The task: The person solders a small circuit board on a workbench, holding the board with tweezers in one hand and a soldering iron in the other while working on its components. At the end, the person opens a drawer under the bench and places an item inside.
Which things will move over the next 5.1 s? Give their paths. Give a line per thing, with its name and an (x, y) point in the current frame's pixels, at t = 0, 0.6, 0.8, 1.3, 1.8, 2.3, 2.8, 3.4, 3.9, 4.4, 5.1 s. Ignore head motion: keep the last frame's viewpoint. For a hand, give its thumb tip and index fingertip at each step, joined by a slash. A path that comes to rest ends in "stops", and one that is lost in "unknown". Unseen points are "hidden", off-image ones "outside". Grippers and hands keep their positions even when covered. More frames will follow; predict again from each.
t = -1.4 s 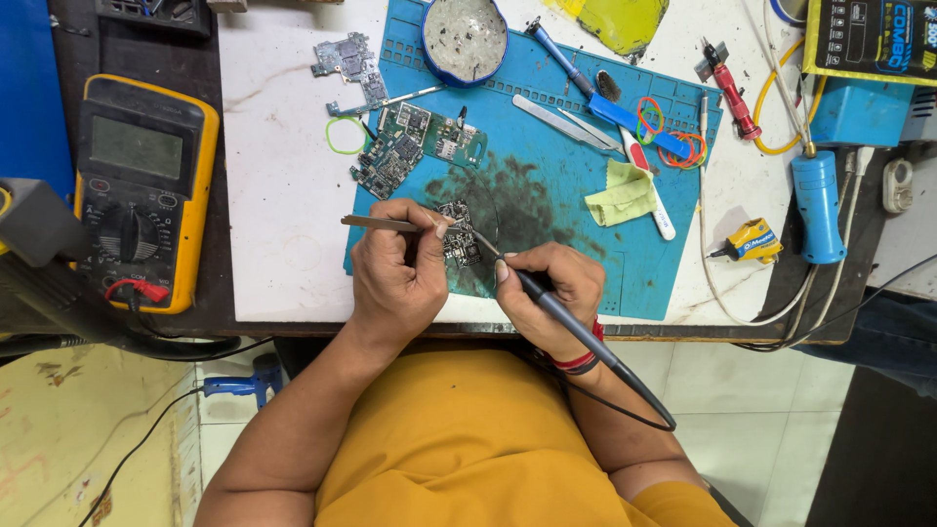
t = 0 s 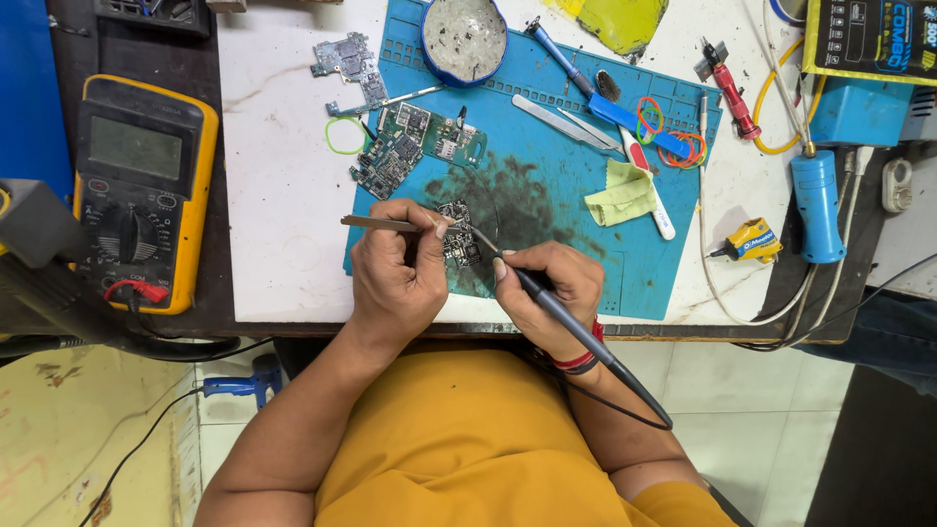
soldering iron: (561, 313) (561, 313) (561, 313) (562, 312) (560, 312) (557, 308) (557, 308) (563, 297) (493, 241) (511, 216) (520, 238)
long metal tweezers: (397, 224) (397, 224) (397, 224) (396, 224) (398, 224) (387, 224) (393, 222) (395, 212) (341, 176) (354, 142) (352, 178)
small black circuit board: (458, 234) (458, 234) (458, 234) (458, 234) (458, 234) (458, 234) (458, 234) (458, 234) (452, 199) (461, 201) (482, 203)
left hand: (440, 223)/(425, 216) (441, 223)/(426, 215) (441, 224)/(426, 215) (442, 224)/(426, 217) (442, 224)/(426, 215) (435, 219)/(418, 215) (436, 218)/(420, 214) (434, 210)/(418, 203) (363, 163)/(341, 156) (377, 131)/(358, 121) (382, 170)/(361, 159)
right hand: (502, 263)/(510, 260) (501, 261)/(511, 256) (501, 261)/(510, 256) (501, 262)/(510, 255) (499, 261)/(508, 254) (498, 255)/(511, 250) (498, 256)/(508, 251) (507, 243)/(515, 229) (453, 218)/(479, 172) (472, 201)/(497, 159) (505, 212)/(516, 194)

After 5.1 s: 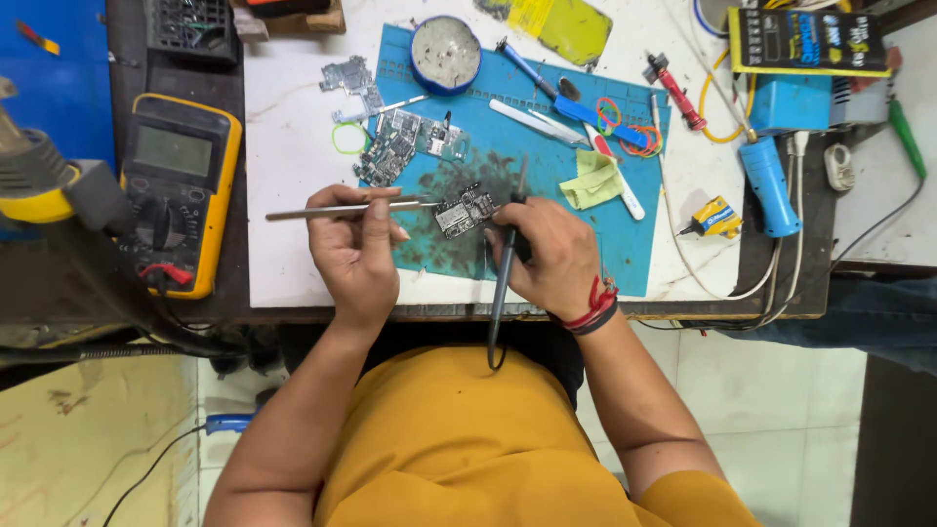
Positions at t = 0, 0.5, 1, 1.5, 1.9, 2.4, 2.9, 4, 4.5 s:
soldering iron: (507, 256) (550, 271) (557, 318) (555, 326) (555, 328) (557, 329) (558, 330) (558, 328) (554, 337)
long metal tweezers: (351, 209) (448, 107) (463, 158) (466, 165) stops
left hand: (378, 202)/(359, 193) (470, 138)/(465, 117) (476, 191)/(473, 173) (478, 203)/(474, 186) stops
right hand: (491, 234)/(499, 216) (518, 225)/(532, 189) (509, 277)/(519, 275) (503, 285)/(513, 283) (503, 288)/(511, 284) (506, 286)/(518, 282) (506, 290)/(517, 284) (504, 292)/(515, 289) (498, 293)/(508, 286)

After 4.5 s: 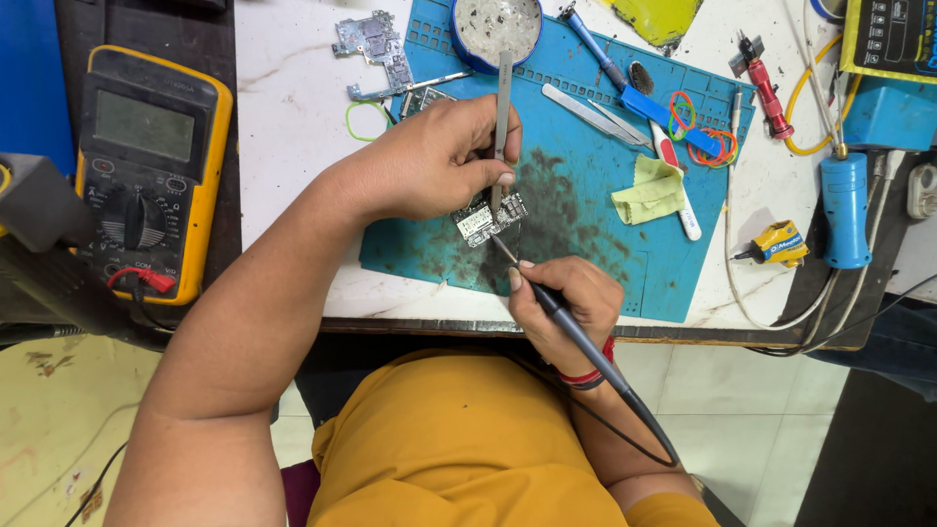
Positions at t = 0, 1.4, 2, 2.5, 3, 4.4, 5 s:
soldering iron: (572, 328) (566, 333) (566, 333) (567, 333) (575, 310) (590, 309) (614, 264)
long metal tweezers: (501, 129) (500, 130) (499, 130) (499, 131) (502, 127) (499, 117) (381, 186)
small black circuit board: (489, 218) (489, 218) (489, 218) (489, 218) (489, 218) (489, 218) (486, 199)
left hand: (507, 177)/(507, 152) (505, 177)/(508, 154) (506, 177)/(506, 154) (505, 177)/(507, 155) (508, 174)/(508, 151) (509, 165)/(508, 140) (430, 191)/(412, 173)
right hand: (516, 275)/(527, 269) (516, 276)/(529, 273) (516, 279)/(529, 274) (516, 276)/(528, 273) (538, 261)/(558, 249) (548, 258)/(566, 251) (566, 212)/(575, 210)

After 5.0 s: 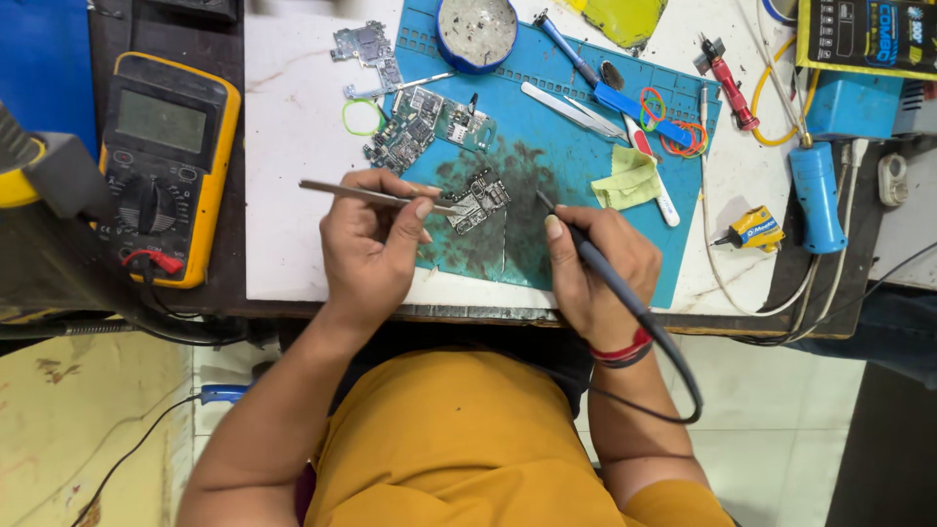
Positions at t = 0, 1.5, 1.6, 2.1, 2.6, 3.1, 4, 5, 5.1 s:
soldering iron: (603, 268) (587, 270) (593, 264) (593, 246) (589, 251) (588, 243) (596, 253) (592, 262) (592, 262)
long metal tweezers: (381, 198) (367, 203) (365, 193) (380, 201) (384, 207) (369, 120) (350, 88) stops
left hand: (427, 201)/(409, 185) (409, 200)/(394, 189) (409, 196)/(394, 186) (421, 204)/(409, 199) (427, 209)/(415, 204) (389, 146)/(366, 108) (440, 229)/(460, 204) (454, 235)/(474, 208) (454, 234)/(474, 207)
right hand: (555, 219)/(565, 217) (511, 238)/(517, 231) (520, 230)/(525, 228) (510, 223)/(521, 228) (506, 228)/(519, 233) (504, 220)/(517, 225) (514, 228)/(523, 233) stops

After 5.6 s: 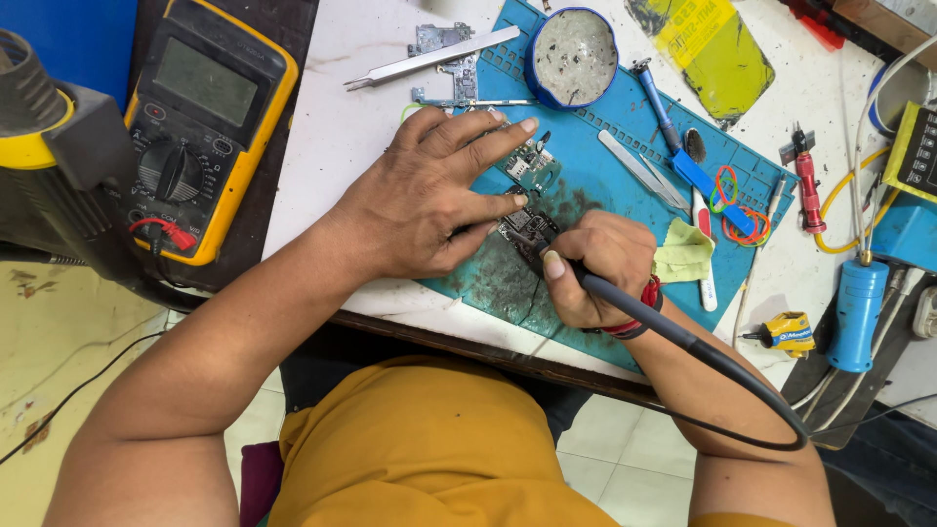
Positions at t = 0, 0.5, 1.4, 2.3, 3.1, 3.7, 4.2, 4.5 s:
soldering iron: (625, 302) (622, 301) (615, 300) (614, 299) (614, 298) (614, 298) (611, 298) (604, 304)
right hand: (553, 249)/(562, 255) (550, 248)/(560, 252) (542, 246)/(552, 250) (542, 248)/(551, 250) (541, 246)/(550, 249) (540, 244)/(549, 247) stops

